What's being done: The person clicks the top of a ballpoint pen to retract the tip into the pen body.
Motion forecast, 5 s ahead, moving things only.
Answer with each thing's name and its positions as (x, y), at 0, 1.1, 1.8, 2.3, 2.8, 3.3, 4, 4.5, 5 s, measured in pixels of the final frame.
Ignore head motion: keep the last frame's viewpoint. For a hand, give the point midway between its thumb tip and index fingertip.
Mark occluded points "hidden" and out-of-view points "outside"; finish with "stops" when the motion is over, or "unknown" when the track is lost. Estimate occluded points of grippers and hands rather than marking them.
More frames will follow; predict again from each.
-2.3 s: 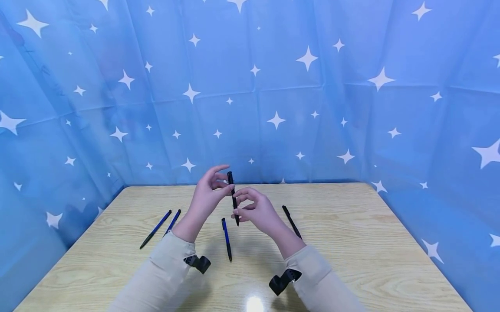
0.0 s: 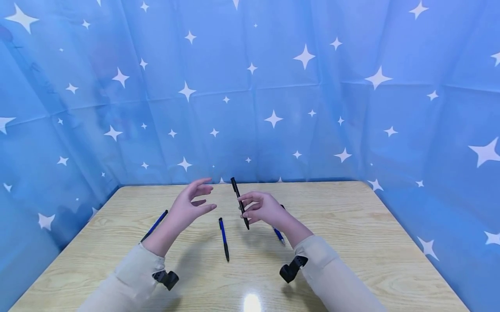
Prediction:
slim black ballpoint pen: (241, 204) (240, 229) (240, 233) stops
blue and clear ballpoint pen: (276, 231) (276, 231) (276, 231) (276, 231) (276, 231) (276, 231) (272, 230) (270, 229) (253, 227)
left hand: (220, 191) (222, 226) (221, 232) (225, 230) (236, 229) (240, 228) (240, 228) (240, 227) (237, 216)
right hand: (247, 206) (244, 231) (244, 235) (249, 227) (264, 221) (275, 224) (275, 230) (276, 226) (267, 217)

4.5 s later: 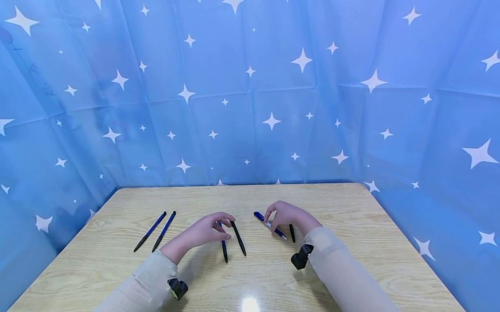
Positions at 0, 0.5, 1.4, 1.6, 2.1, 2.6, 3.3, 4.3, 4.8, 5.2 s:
blue and clear ballpoint pen: (270, 225) (256, 221) (241, 207) (240, 205) (238, 198) (236, 197) (237, 199) (247, 212) (251, 226) (250, 228)
left hand: (239, 228) (236, 217) (240, 185) (243, 183) (244, 177) (241, 177) (239, 181) (216, 199) (208, 210) (206, 213)
right hand: (274, 227) (265, 218) (250, 212) (248, 210) (245, 204) (243, 206) (244, 208) (251, 212) (254, 227) (252, 228)

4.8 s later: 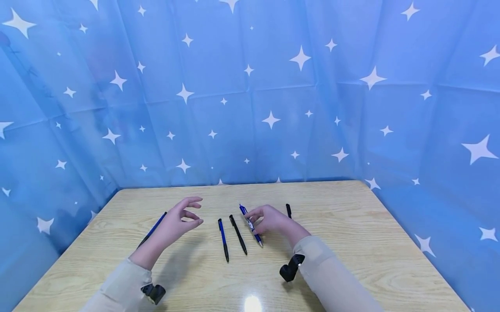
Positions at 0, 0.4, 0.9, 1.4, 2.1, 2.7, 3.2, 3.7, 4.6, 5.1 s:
black ballpoint pen with white marking: (289, 212) (289, 212) (289, 212) (289, 212) (289, 212) (289, 212) (290, 225) (290, 226) (277, 225) (262, 224)
left hand: (209, 210) (206, 213) (206, 215) (211, 215) (230, 215) (238, 216) (238, 216) (237, 216) (244, 213) (248, 207)
right hand: (255, 226) (252, 227) (251, 228) (255, 225) (280, 216) (290, 223) (289, 228) (291, 228) (283, 223) (273, 223)

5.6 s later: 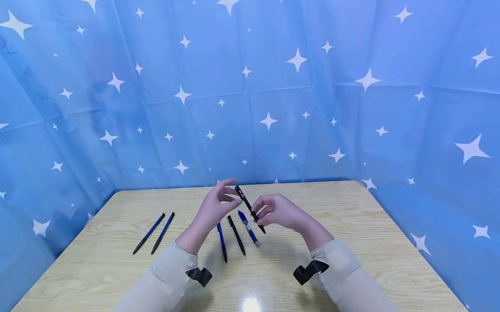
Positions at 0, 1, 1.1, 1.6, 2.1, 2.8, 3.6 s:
black ballpoint pen with white marking: (251, 209) (241, 206) (241, 209) (243, 213) (242, 215) (256, 208) (260, 217)
left hand: (246, 189) (244, 184) (244, 186) (245, 193) (240, 197) (235, 207) (226, 220)
right hand: (261, 218) (250, 219) (250, 220) (251, 226) (253, 227) (265, 216) (268, 223)

